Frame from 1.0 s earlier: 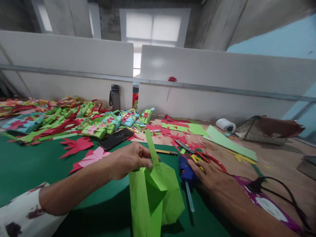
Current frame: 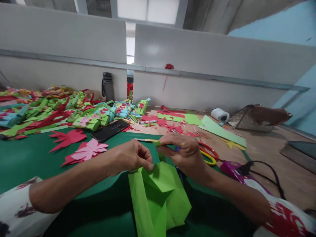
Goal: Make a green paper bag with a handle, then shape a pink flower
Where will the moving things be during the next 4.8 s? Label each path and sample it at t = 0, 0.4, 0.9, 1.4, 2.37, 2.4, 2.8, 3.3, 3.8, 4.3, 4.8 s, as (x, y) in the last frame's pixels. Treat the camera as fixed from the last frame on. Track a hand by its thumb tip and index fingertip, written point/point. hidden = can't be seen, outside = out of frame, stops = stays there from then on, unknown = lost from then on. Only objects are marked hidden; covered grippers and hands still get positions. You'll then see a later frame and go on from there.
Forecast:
green paper bag with handle: (158, 196) (160, 197) (163, 200) (165, 205) (167, 205) (167, 205) (167, 204) (168, 203) (168, 203) (168, 203) (165, 197)
left hand: (158, 171)/(150, 168) (160, 171)/(155, 170) (161, 175)/(160, 177) (162, 177)/(160, 181) (164, 176)/(162, 177) (164, 176)/(163, 177) (163, 174)/(162, 175) (164, 174)/(163, 175) (165, 174)/(162, 175) (167, 173)/(162, 173) (167, 167)/(161, 170)
right hand: (159, 147)/(157, 149) (164, 153)/(156, 155) (168, 159)/(161, 160) (167, 168)/(166, 166) (169, 163)/(167, 159) (170, 163)/(167, 159) (170, 163)/(168, 160) (169, 161)/(168, 158) (168, 161)/(168, 157) (167, 161)/(167, 156) (167, 166)/(168, 169)

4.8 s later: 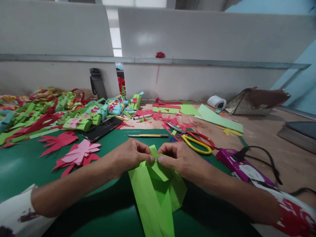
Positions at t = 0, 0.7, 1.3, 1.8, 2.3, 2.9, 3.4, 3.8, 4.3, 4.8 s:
green paper bag with handle: (157, 192) (159, 194) (156, 191) (156, 193) (158, 193) (159, 193) (160, 190) (162, 185) (155, 183) (153, 182)
left hand: (157, 162)/(153, 165) (160, 166)/(154, 166) (157, 161)/(152, 162) (157, 164)/(153, 164) (157, 164)/(154, 165) (162, 164)/(154, 164) (160, 160)/(154, 163) (156, 149)/(152, 150) (151, 150)/(157, 145) (141, 150)/(148, 156)
right hand: (159, 161)/(159, 164) (161, 162)/(163, 165) (158, 160)/(161, 163) (164, 166)/(161, 168) (161, 161)/(165, 168) (161, 162)/(164, 168) (164, 160)/(164, 166) (165, 154)/(164, 161) (158, 151)/(156, 160) (155, 152)/(152, 158)

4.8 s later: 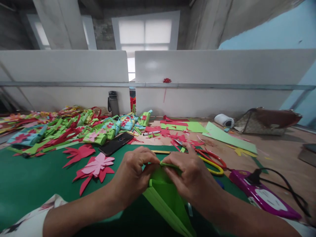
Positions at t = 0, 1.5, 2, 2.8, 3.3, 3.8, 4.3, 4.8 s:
green paper bag with handle: (167, 196) (171, 196) (164, 167) (168, 171) (168, 173) (169, 178) (169, 178) (167, 175)
left hand: (155, 165)/(161, 170) (160, 164)/(160, 171) (148, 150)/(145, 153) (155, 158)/(149, 161) (154, 161)/(149, 165) (151, 161)/(144, 169) (151, 159)/(143, 169) (156, 159)/(152, 162)
right hand: (167, 167)/(164, 173) (166, 168)/(164, 171) (195, 142)/(200, 158) (186, 160)/(191, 172) (182, 158)/(190, 170) (182, 163)/(192, 173) (182, 162)/(194, 172) (182, 159)/(193, 171)

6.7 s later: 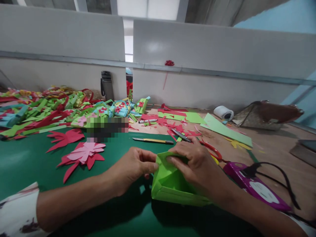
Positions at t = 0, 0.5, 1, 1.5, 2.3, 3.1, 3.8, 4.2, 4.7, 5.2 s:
green paper bag with handle: (173, 182) (170, 184) (168, 185) (166, 186) (161, 180) (170, 177) (170, 182) (171, 182) (171, 179) (172, 173)
left hand: (163, 168)/(165, 168) (164, 162)/(164, 169) (167, 160)/(165, 167) (166, 160)/(164, 165) (160, 151)/(154, 163) (162, 155)/(161, 167) (163, 161)/(163, 171) (159, 162)/(165, 170) (157, 160)/(159, 167) (159, 157)/(155, 167)
right hand: (170, 157)/(169, 162) (170, 156)/(160, 159) (174, 163)/(160, 162) (172, 169)/(161, 163) (167, 170)/(162, 166) (172, 156)/(176, 168) (173, 161)/(177, 172) (173, 162)/(177, 173) (174, 161)/(179, 172) (181, 157)/(179, 155)

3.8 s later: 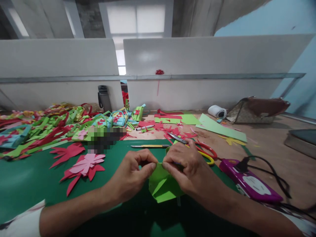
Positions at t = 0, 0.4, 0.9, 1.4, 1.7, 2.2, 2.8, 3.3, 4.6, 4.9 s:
green paper bag with handle: (163, 183) (164, 183) (164, 180) (163, 174) (158, 169) (160, 173) (161, 182) (160, 184) (159, 186) (162, 184)
left hand: (156, 165)/(156, 173) (152, 165)/(158, 173) (150, 163)/(152, 170) (152, 161)/(149, 170) (146, 156)/(140, 165) (148, 162)/(144, 165) (164, 160)/(159, 174) (166, 162)/(167, 170) (162, 163)/(165, 169) (163, 164)/(161, 165)
right hand: (165, 163)/(169, 173) (166, 164)/(170, 174) (166, 163)/(171, 173) (170, 158)/(168, 157) (178, 157)/(172, 152) (174, 159)/(173, 154) (171, 162)/(169, 164) (172, 162)/(170, 167) (172, 164)/(167, 159) (173, 167)/(166, 170)

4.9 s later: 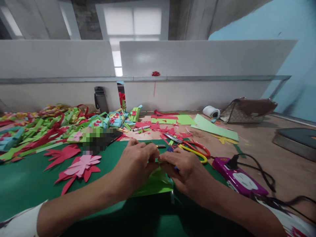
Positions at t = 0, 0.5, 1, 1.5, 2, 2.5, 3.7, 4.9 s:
green paper bag with handle: (156, 182) (150, 169) (150, 165) (151, 168) (153, 166) (152, 168) (153, 164) (153, 168)
left hand: (157, 162)/(155, 164) (142, 146)/(142, 150) (137, 155)/(141, 151) (140, 156)/(138, 162) (140, 153)/(143, 161) (134, 161)/(136, 169) (151, 158)/(149, 162) (143, 169)/(136, 174)
right hand: (166, 166)/(160, 169) (167, 157)/(167, 163) (169, 154)/(168, 160) (169, 154)/(170, 162) (169, 152)/(171, 162) (166, 158)/(160, 163) (155, 154)/(158, 162) (156, 160)/(157, 164)

